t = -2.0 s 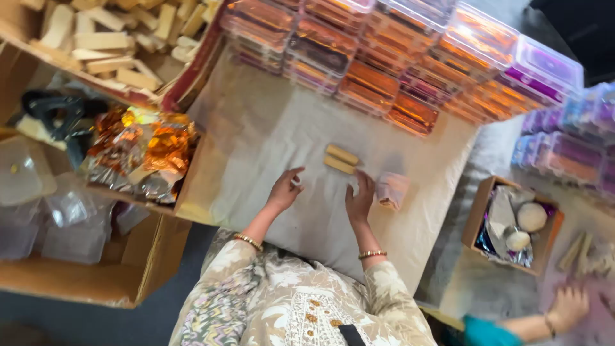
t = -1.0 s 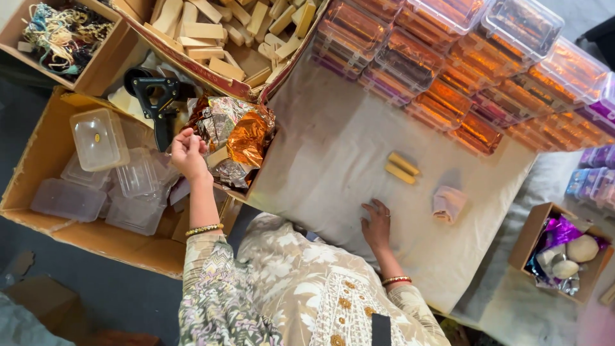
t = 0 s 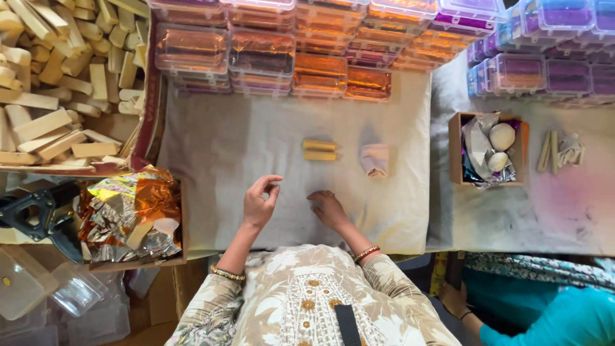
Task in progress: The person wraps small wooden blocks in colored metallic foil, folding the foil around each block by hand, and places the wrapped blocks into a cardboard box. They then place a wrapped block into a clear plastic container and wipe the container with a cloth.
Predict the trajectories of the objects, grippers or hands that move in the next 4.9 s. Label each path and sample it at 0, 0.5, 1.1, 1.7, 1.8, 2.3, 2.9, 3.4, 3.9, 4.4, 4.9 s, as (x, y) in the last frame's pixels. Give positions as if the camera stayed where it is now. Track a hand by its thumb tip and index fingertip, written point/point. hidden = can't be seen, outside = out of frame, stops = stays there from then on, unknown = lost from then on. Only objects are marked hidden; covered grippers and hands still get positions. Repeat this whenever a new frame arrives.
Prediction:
blue and silver foil sheet: hidden hidden (470, 178) (415, 168) (372, 163) (315, 193) (308, 188) (307, 175) (308, 160) (303, 171) (302, 182)
left hand: (278, 186)/(280, 179) (291, 192)/(293, 185) (306, 197)/(309, 191) (310, 205)/(314, 199) (307, 204)/(310, 193) (297, 192)/(297, 176) (297, 189)/(298, 180) (295, 185)/(303, 180) (286, 161)/(294, 153) (306, 196)/(309, 187) (291, 194)/(294, 182)
right hand: (313, 209)/(309, 199) (455, 144)/(475, 139) (459, 172)/(467, 173) (390, 176)/(393, 177) (353, 189)/(356, 188) (336, 170)/(337, 169) (313, 193)/(319, 170) (318, 189)/(325, 172) (314, 197)/(310, 192) (317, 211)/(311, 209) (329, 147)/(324, 130)

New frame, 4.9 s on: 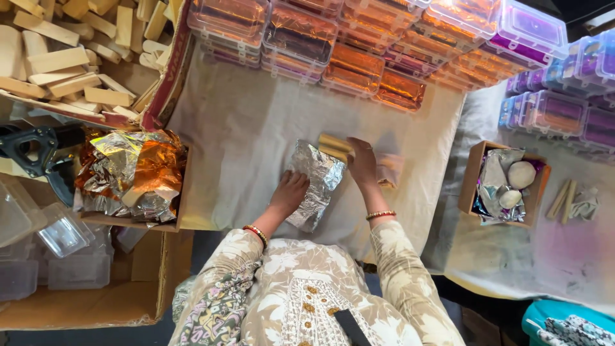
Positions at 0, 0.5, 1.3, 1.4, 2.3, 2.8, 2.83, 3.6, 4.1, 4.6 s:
blue and silver foil sheet: (315, 183) (313, 184) (316, 166) (318, 164) (317, 170) (337, 141) (338, 141) (324, 149) (327, 147) (331, 150)
pair of small wooden blocks: (334, 147) (330, 147) (316, 148) (323, 155) (320, 156) (335, 157) (335, 157) (314, 172) (314, 173) (320, 169)
left hand: (301, 192)/(307, 180) (304, 207)/(315, 181) (317, 195)/(324, 168) (316, 194)/(323, 169) (305, 214)/(322, 198) (321, 186)/(336, 172) (321, 187)/(335, 172) (309, 205)/(321, 194) (307, 183)/(307, 179) (310, 175)/(309, 171)
right hand: (350, 154)/(350, 137) (341, 158)/(338, 145) (322, 161)/(325, 143) (325, 165)/(329, 150) (328, 168)/(328, 153) (335, 169)/(339, 152) (336, 170)/(339, 153) (324, 183)/(322, 168) (321, 185)/(321, 169) (321, 189)/(328, 167)

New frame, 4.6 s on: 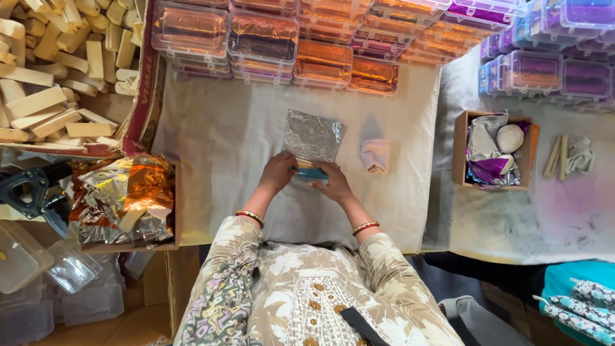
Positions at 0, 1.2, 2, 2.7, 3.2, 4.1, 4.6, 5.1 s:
left hand: (296, 171)/(295, 168) (301, 169)/(299, 162) (301, 158)/(308, 153) (301, 153)/(307, 149) (303, 162)/(306, 150) (307, 145)/(305, 141) (307, 141)/(305, 138) (305, 140)/(305, 129)
right hand: (309, 184)/(312, 161) (314, 178)/(310, 168) (317, 163)/(316, 153) (319, 170)/(317, 153) (319, 166)/(315, 151) (322, 149)/(319, 139) (319, 127)/(320, 109) (314, 135)/(316, 132)

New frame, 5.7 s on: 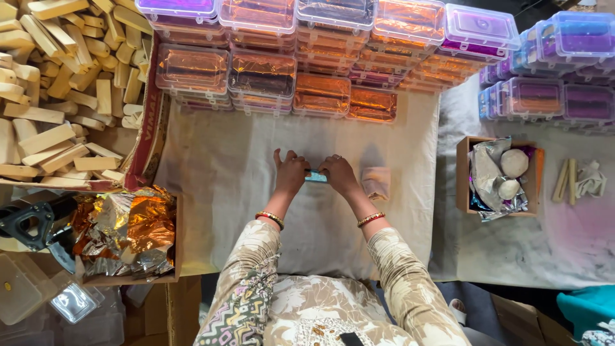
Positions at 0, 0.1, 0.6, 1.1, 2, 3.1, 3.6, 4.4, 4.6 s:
blue and silver foil sheet: (315, 176) (314, 176) (313, 176) (305, 178) (308, 176) (316, 152) (313, 150) (306, 149) (305, 148)
left hand: (308, 173)/(307, 172) (308, 173)/(308, 173) (307, 172)/(305, 172) (286, 175)/(291, 176) (297, 183)/(305, 170) (300, 151)/(305, 145) (301, 150)/(305, 145) (284, 192)/(275, 172) (281, 201)/(274, 180)
right hand: (322, 171)/(321, 171) (322, 172)/(321, 172) (319, 187)/(319, 175) (321, 189)/(319, 177) (321, 184)/(320, 171) (327, 153)/(326, 145) (325, 154)/(323, 143) stops

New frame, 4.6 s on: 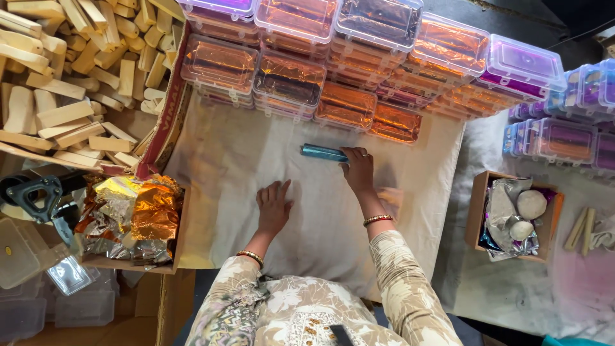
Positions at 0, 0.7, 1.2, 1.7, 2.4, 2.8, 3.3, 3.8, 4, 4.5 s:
flat wooden block: hidden hidden hidden hidden hidden hidden hidden hidden (163, 103) (280, 167)
left hand: (291, 202)/(287, 180) (292, 203)/(289, 182) (267, 207)/(262, 208) (77, 240)/(84, 242) (149, 108)/(148, 97) (184, 103)/(186, 79) (183, 115)/(172, 106) (173, 128)/(161, 120) (164, 120)/(157, 108) (269, 187)/(270, 171)
right hand: (340, 165)/(340, 148) (336, 166)/(339, 147) (331, 210)/(330, 195) (329, 214)/(328, 199) (331, 231)/(332, 211) (326, 239)/(328, 214) stops

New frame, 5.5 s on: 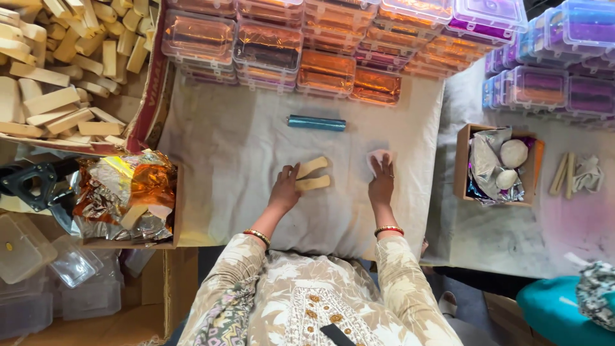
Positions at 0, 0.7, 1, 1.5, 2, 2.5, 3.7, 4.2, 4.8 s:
folded pink cloth: (380, 161) (322, 163) (304, 170) (311, 179) (311, 183) (347, 186) (348, 162) (337, 180) (332, 184)
flat wooden block: (313, 183) (309, 185) (315, 183) (325, 181) (325, 183) (322, 181) (339, 189) (335, 157) (323, 156)
left hand: (300, 192)/(298, 163) (304, 193)/(297, 169) (307, 192)/(297, 173) (304, 189)/(298, 168) (305, 190)/(298, 170) (315, 195)/(316, 166) (341, 189)/(341, 177) (329, 168)/(333, 159) (325, 157)/(313, 148)
right hand: (378, 174)/(371, 155) (327, 183)/(315, 163) (314, 186)/(296, 173) (315, 197)/(303, 181) (315, 200)/(303, 185) (348, 200)/(353, 182) (349, 167)/(353, 153) (333, 191)/(341, 174) (327, 185)/(328, 178)

